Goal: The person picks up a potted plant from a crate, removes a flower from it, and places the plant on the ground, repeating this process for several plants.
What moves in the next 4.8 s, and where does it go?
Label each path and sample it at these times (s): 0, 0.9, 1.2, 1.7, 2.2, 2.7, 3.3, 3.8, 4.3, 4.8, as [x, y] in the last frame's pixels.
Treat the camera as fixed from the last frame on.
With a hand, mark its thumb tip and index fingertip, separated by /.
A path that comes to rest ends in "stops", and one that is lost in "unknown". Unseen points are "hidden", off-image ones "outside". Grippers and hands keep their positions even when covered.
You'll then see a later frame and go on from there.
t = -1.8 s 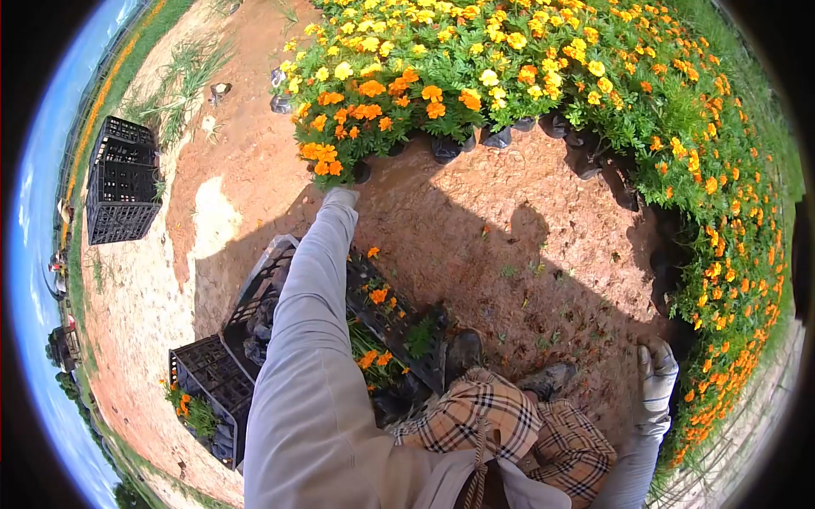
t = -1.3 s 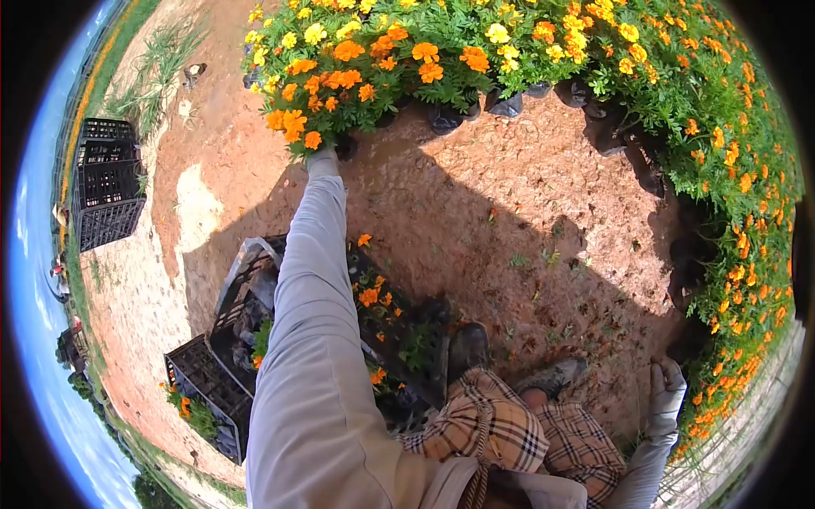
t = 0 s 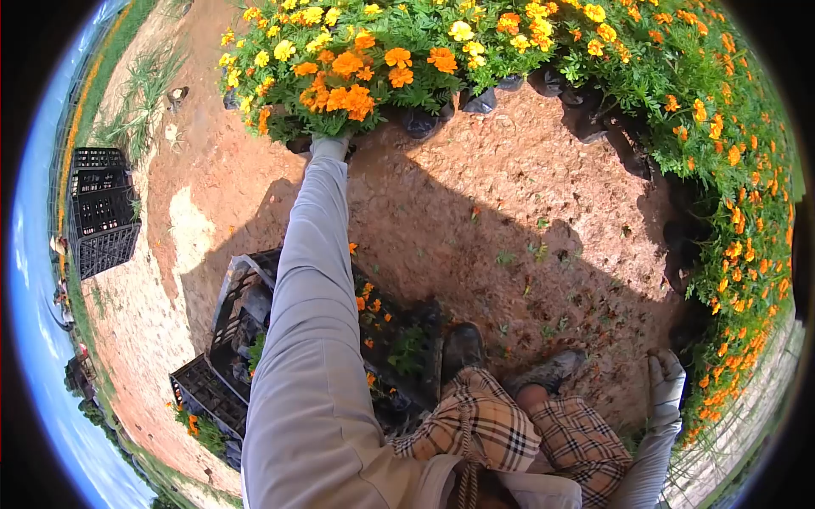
orange marigolds in black pots: [339, 104] [573, 316] [629, 391] [202, 356] [301, 382] [303, 335] [333, 407] stops
orange and yellow marigolds in black pots: [333, 96] [333, 96] [333, 96] [333, 96] [333, 96] [333, 96] [333, 96] [346, 88] [387, 86] [367, 114]
left hand: [341, 117]/[331, 114] [568, 317]/[579, 298] [601, 412]/[613, 385] [215, 388]/[204, 354] [339, 417]/[283, 389] [364, 385]/[338, 352] [367, 287]/[356, 259] [357, 133]/[337, 132] [381, 108]/[366, 95] [400, 143]/[398, 134]
right hand: [652, 361]/[652, 357] [670, 434]/[683, 419] [678, 448]/[701, 429] [658, 452]/[669, 433] [649, 430]/[655, 413] [637, 384]/[636, 372] [652, 420]/[656, 404] [656, 370]/[657, 359] [643, 356]/[644, 347] [664, 368]/[666, 357]

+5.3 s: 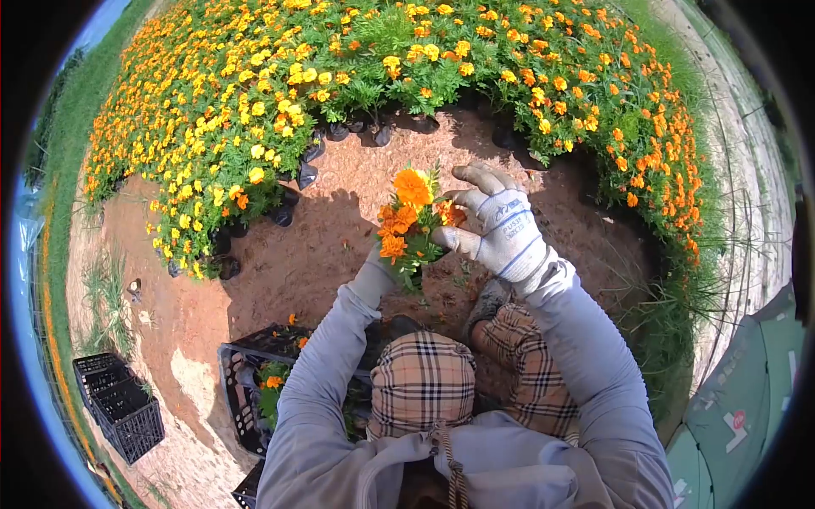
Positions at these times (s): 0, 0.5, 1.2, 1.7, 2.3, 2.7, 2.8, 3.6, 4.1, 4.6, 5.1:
orange and yellow marigolds in black pots: [414, 229] [457, 227] [461, 228] [372, 255] [297, 407] [311, 389] [313, 393] hidden hidden hidden hidden
leafy yellow marigolds in black pots: [541, 127] [541, 127] [541, 127] [541, 127] [541, 127] [541, 127] [541, 127] [541, 127] [552, 101] [614, 123] [582, 258]
left hand: [418, 234]/[435, 218] [439, 254]/[429, 244] [436, 258]/[424, 252] [367, 285]/[356, 275] [305, 416]/[283, 387] [346, 407]/[316, 381] [344, 415]/[315, 384] [430, 248]/[419, 229] [414, 231]/[403, 224] [461, 232]/[445, 201] [454, 207]/[456, 187]
right hand: [446, 232]/[456, 205] [531, 204]/[539, 184] [563, 212]/[577, 195] [530, 197]/[528, 184] [524, 192]/[517, 185] [507, 204]/[503, 198] [490, 224]/[490, 214] [541, 167]/[558, 160] [545, 127]/[550, 128] [554, 150]/[555, 141] [528, 250]/[516, 199]

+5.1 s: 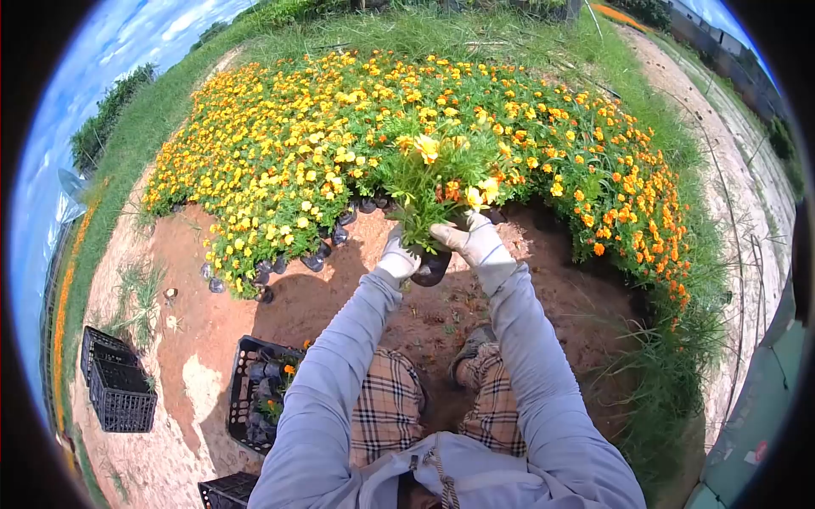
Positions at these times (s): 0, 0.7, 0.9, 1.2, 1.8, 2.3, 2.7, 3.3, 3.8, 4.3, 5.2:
leafy yellow marigolds in black pots: [430, 201] [488, 235] [477, 238] [448, 217] [456, 219] [449, 230] [470, 244] [436, 229] [449, 230] [245, 297] [328, 415]
left hand: [422, 236]/[425, 225] [466, 273]/[464, 283] [456, 277]/[452, 284] [426, 256]/[424, 244] [425, 260]/[418, 243] [418, 267]/[409, 247] [424, 264]/[423, 255] [412, 264]/[401, 256] [413, 264]/[400, 255] [256, 327]/[248, 335] [307, 405]/[316, 396]
right hand: [435, 228]/[437, 209] [472, 224]/[479, 194] [474, 224]/[478, 215] [532, 191]/[530, 190] [458, 223]/[472, 211] [510, 197]/[518, 178] [489, 230]/[486, 215] [544, 195]/[554, 182] [463, 225]/[474, 215] [499, 203]/[498, 199] [513, 228]/[510, 225]

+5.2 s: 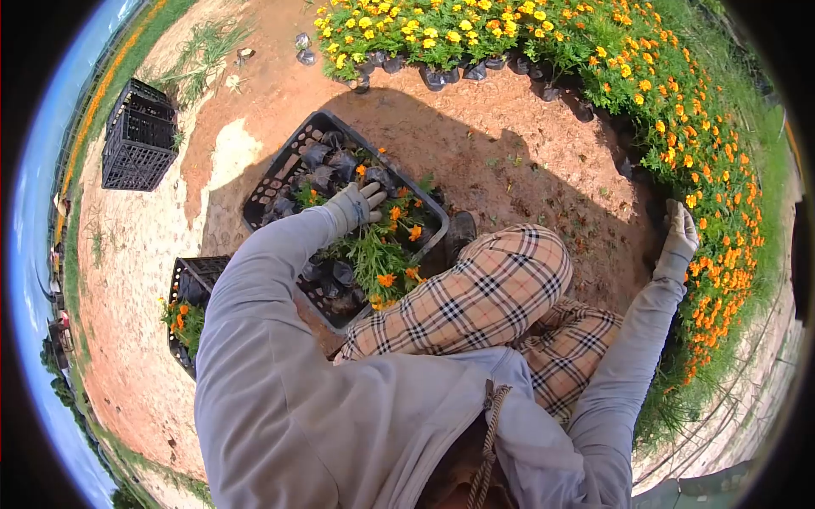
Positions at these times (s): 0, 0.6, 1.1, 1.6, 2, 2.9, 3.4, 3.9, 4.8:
leafy yellow marigolds in black pots: [376, 242] [353, 224] hidden hidden hidden [411, 224] [411, 224] hidden hidden
yellow marigolds in black pots: hidden hidden [680, 265] [680, 265] [681, 243] [705, 217] [661, 188] [655, 194] [655, 196]
left hand: [360, 219]/[375, 215] [376, 257]/[366, 220] [412, 202]/[408, 181] [617, 238]/[624, 219] [603, 226]/[610, 208] [655, 251]/[667, 188] [635, 221]/[634, 206] [625, 218]/[627, 200] [620, 221]/[616, 196]
right hand: [678, 208]/[674, 202] [690, 240]/[683, 232] [650, 311]/[649, 313] [684, 270]/[678, 261] [678, 242]/[680, 248] [715, 220]/[715, 204] [708, 210]/[712, 199] [695, 212]/[695, 208] [708, 217]/[707, 212]

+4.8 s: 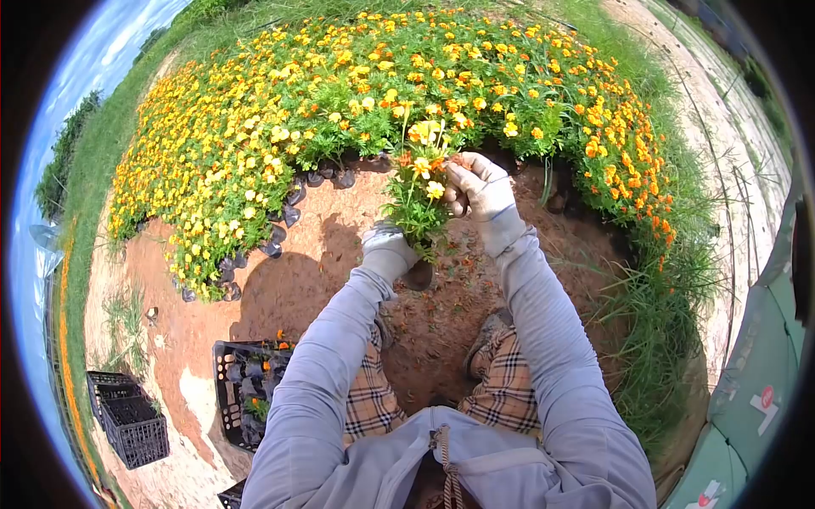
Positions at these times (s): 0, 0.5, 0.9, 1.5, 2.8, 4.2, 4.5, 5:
yellow marigolds in black pots: [419, 204] [445, 231] [402, 218] [273, 225] hidden hidden hidden hidden
orange and yellow marigolds in black pots: hidden hidden hidden hidden [615, 201] [620, 206] [615, 195] [546, 185]
left hand: [424, 247]/[408, 231] [425, 267]/[419, 245] [415, 268]/[424, 249] [322, 256]/[323, 244] [251, 320]/[238, 305] [416, 238]/[409, 227] [416, 242]/[410, 229] [440, 241]/[434, 212]
right hand: [457, 166]/[454, 163] [454, 201]/[465, 184] [555, 140]/[567, 122] [466, 160]/[466, 150] [594, 248]/[598, 248] [613, 215]/[618, 219] [610, 213]/[614, 215] [540, 186]/[526, 176]

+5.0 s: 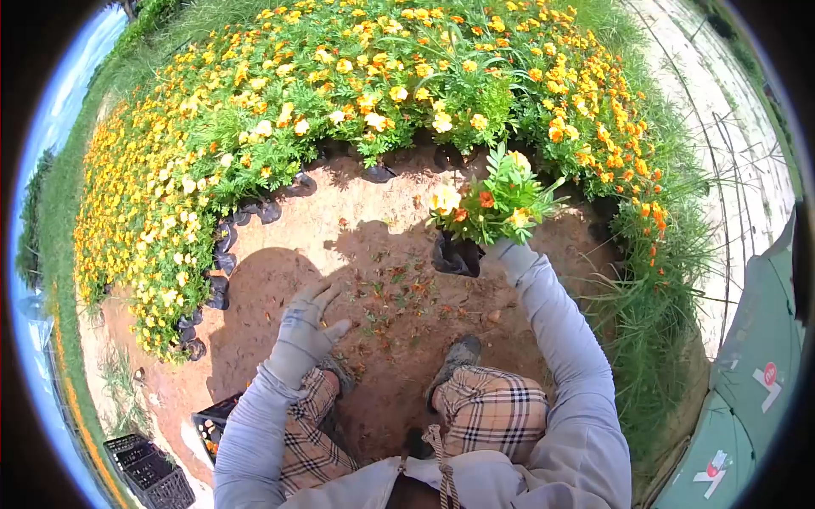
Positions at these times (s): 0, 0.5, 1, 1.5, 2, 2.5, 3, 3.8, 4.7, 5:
orange and yellow marigolds in black pots: [490, 214] [263, 407] [271, 454] [261, 433] [279, 372] [262, 405] [275, 348] [164, 464] hidden hidden
left hand: [348, 327]/[335, 288] [255, 332]/[222, 306] [280, 328]/[254, 301] [258, 318]/[254, 299] [255, 311]/[228, 291] [261, 310]/[230, 293] [274, 334]/[268, 310] [185, 472]/[176, 465] [215, 455]/[193, 451] [241, 365]/[219, 336]
right hand: [486, 201]/[467, 189] [285, 326]/[265, 289] [277, 412]/[268, 390] [332, 401]/[304, 387] [347, 328]/[348, 300] [313, 371]/[316, 347] [290, 377]/[269, 368] [335, 282]/[326, 258] [549, 303]/[555, 291] [607, 270]/[613, 267]

